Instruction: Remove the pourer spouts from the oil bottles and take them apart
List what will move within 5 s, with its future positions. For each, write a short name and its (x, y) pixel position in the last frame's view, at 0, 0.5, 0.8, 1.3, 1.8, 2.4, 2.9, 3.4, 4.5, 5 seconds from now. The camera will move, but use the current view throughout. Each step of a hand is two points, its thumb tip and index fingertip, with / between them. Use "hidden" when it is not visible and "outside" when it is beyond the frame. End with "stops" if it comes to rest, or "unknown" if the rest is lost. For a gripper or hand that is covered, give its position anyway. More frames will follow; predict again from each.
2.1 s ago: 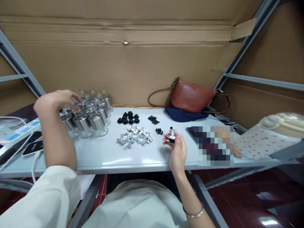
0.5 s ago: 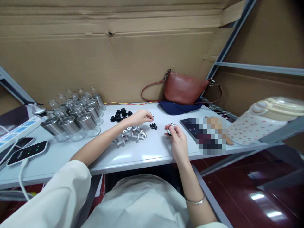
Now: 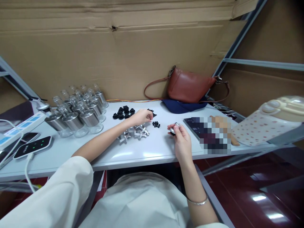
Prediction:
silver pourer spout: (174, 129) (174, 129) (173, 130) (174, 130) (173, 130) (163, 132) (156, 133) (162, 128) (161, 138) (161, 134)
black pourer stopper: (172, 134) (172, 134) (172, 134) (172, 134) (172, 135) (163, 136) hidden hidden hidden hidden
left hand: (150, 122)/(152, 121) (149, 124)/(152, 123) (149, 124)/(152, 124) (155, 131)/(157, 118) (155, 125)/(155, 123) (145, 132)/(148, 128) (153, 130)/(147, 133) (156, 132)/(153, 128) (154, 138)/(157, 137) (155, 133)/(156, 132)
right hand: (174, 125)/(170, 128) (174, 125)/(170, 129) (174, 126)/(170, 129) (173, 126)/(170, 129) (173, 125)/(170, 129) (163, 128)/(158, 132) (152, 136)/(153, 126) (165, 129)/(161, 135) (162, 130)/(163, 144) (166, 129)/(162, 141)

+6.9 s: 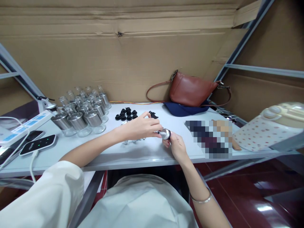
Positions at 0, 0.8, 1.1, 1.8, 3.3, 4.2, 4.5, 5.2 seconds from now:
silver pourer spout: (164, 134) (142, 110) (129, 111) (132, 124) hidden hidden hidden hidden
black pourer stopper: (169, 135) (167, 129) (165, 129) (159, 133) (123, 108) hidden hidden hidden
left hand: (163, 138)/(157, 131) (140, 104)/(131, 112) (128, 107)/(122, 112) (132, 124)/(134, 125) (121, 111)/(123, 110) (121, 113)/(123, 113) (122, 114)/(124, 114) (123, 114)/(125, 115)
right hand: (170, 130)/(167, 143) (167, 132)/(166, 128) (165, 132)/(168, 130) (161, 134)/(160, 131) (164, 134)/(170, 125) (153, 140)/(152, 138) (152, 142)/(151, 141) (152, 142)/(151, 143)

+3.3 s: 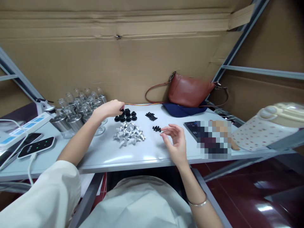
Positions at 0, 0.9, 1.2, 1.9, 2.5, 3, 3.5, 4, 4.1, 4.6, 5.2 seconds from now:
glass oil bottle with steel sleeve: (61, 124) (61, 124) (61, 124) (61, 124) (61, 124) (61, 124) (52, 122) (47, 110) (70, 116) (142, 144) (144, 147)
silver pourer spout with black stopper: (48, 109) (48, 109) (48, 109) (48, 109) (48, 109) (48, 108) (37, 100) (20, 68) (47, 76) (145, 123) (144, 126)
black pourer flip lid: (48, 101) (48, 101) (48, 101) (48, 101) (48, 101) (47, 102) (35, 93) (7, 49) (35, 53) (147, 113) (146, 119)
left hand: (120, 112)/(121, 111) (120, 114)/(122, 115) (121, 115)/(123, 116) (122, 115)/(124, 116) (43, 92)/(49, 88) (47, 107)/(46, 103) (34, 94)/(34, 92) (4, 39)/outside (40, 52)/(4, 42) (153, 115)/(142, 114) (143, 133)/(149, 126)
right hand: (163, 134)/(168, 126) (152, 141)/(151, 139) (151, 143)/(150, 142) (151, 143)/(150, 144) (150, 144)/(150, 144) (150, 143)/(150, 144) (150, 143)/(150, 144) (150, 143)/(150, 143) (151, 143)/(150, 143) (151, 143)/(149, 143) (162, 130)/(158, 128)

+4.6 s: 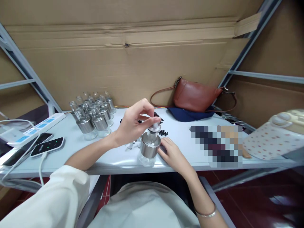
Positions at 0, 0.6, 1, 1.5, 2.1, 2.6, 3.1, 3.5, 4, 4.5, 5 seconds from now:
glass oil bottle with steel sleeve: (150, 147) (151, 150) (153, 157) (154, 157) (154, 154) stops
silver pourer spout with black stopper: (154, 126) (152, 130) (157, 133) (160, 136) (157, 130) (158, 130) (159, 130) (158, 131) (157, 130) (157, 131) (160, 131)
black pourer flip lid: (157, 117) (154, 123) (161, 126) (163, 128) (142, 192) (142, 192) (142, 191) (143, 191) (167, 133) (162, 124) hidden
left hand: (162, 119)/(151, 118) (152, 137)/(157, 129) (157, 139)/(163, 140) (158, 143)/(162, 144) (155, 139)/(163, 144) (156, 138)/(164, 144) (157, 138)/(165, 144) (156, 138)/(164, 143) (156, 140)/(161, 132) (155, 140)/(160, 133) (160, 141)/(161, 135)
right hand: (157, 147)/(155, 147) (169, 135)/(165, 132) (158, 139)/(152, 129) (160, 143)/(153, 131) (166, 169)/(165, 158) (142, 182)/(143, 184) (146, 175)/(143, 179) (147, 191)/(143, 191) (169, 134)/(166, 136) (165, 122)/(163, 122) (162, 111)/(150, 120)

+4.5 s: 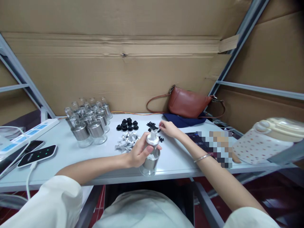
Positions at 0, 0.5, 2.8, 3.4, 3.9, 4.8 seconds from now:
glass oil bottle with steel sleeve: (150, 161) (152, 161) (38, 142) (64, 134) (63, 136) (63, 136)
silver pourer spout with black stopper: (153, 138) (156, 139) (175, 150) (164, 149) (160, 150) (164, 148)
left hand: (152, 147)/(156, 140) (156, 148)/(157, 142) outside/(1, 110) (57, 120)/(51, 116) (153, 149)/(154, 142) (154, 137)/(155, 137)
right hand: (161, 128)/(158, 128) (158, 120)/(147, 128) (177, 150)/(170, 147) (161, 150)/(162, 142) (161, 151)/(158, 147) (164, 151)/(165, 142)

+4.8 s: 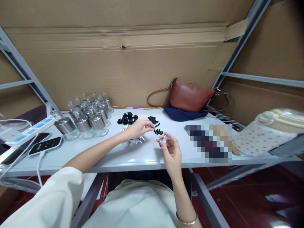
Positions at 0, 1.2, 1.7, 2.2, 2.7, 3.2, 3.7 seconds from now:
silver pourer spout with black stopper: (162, 139) (166, 140) (160, 139) (165, 140) (173, 148) (172, 148) (167, 143)
left hand: (153, 129)/(154, 130) (155, 133)/(157, 130) (158, 133)/(161, 132) (162, 141)/(161, 139) (172, 151)/(165, 145) (171, 152)/(160, 144) (167, 137)/(158, 143)
right hand: (162, 142)/(164, 134) (165, 141)/(169, 135) (158, 143)/(164, 136) (169, 138)/(163, 139) (174, 138)/(174, 152) (178, 140)/(174, 155) (173, 144)/(164, 148)

